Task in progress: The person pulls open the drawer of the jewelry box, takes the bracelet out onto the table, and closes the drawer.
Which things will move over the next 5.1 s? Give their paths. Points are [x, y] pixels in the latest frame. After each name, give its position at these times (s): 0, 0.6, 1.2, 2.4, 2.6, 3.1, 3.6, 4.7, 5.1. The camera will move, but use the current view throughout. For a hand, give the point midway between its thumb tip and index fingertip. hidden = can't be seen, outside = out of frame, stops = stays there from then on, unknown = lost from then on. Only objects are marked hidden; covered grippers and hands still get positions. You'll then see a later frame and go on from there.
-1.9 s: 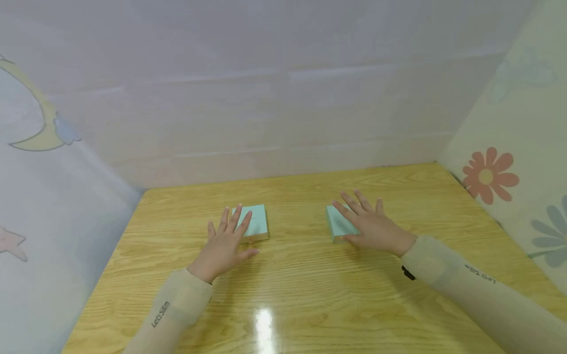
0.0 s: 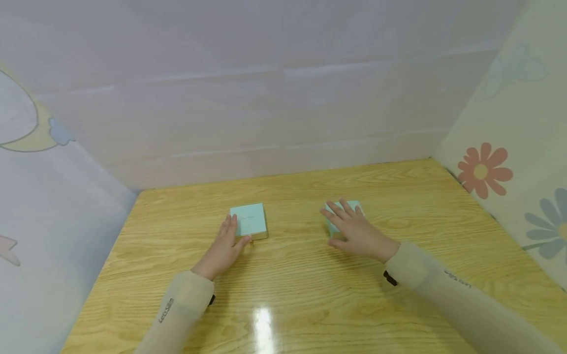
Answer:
right hand: [331, 226] [325, 229] [318, 232] [300, 239] [294, 241] [285, 244] [276, 248] [266, 250] [266, 248]

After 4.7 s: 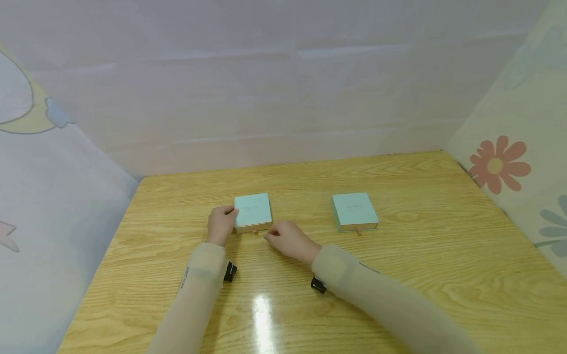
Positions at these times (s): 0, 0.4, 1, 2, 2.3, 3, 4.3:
right hand: [272, 242] [271, 240] [262, 241] [258, 236] stops

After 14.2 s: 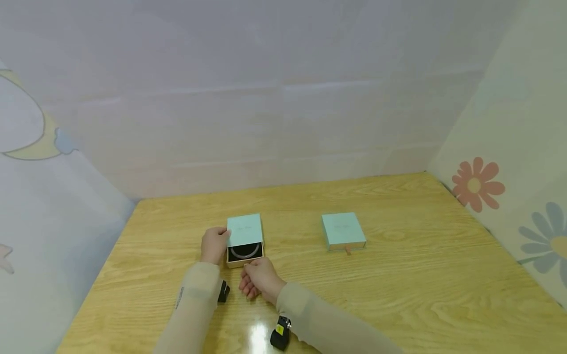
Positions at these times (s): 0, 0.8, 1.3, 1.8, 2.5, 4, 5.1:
right hand: [247, 275] [249, 273] [247, 259] [252, 272] [248, 273] stops

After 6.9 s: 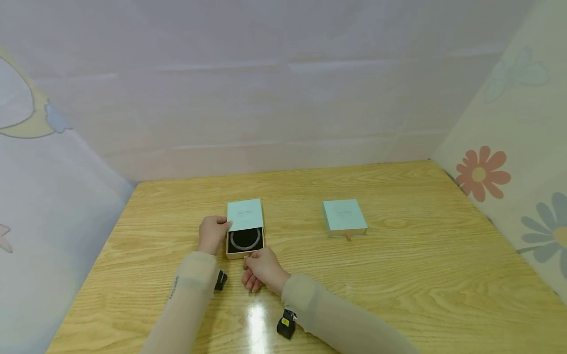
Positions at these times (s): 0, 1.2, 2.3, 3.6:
right hand: [247, 266] [241, 250] stops

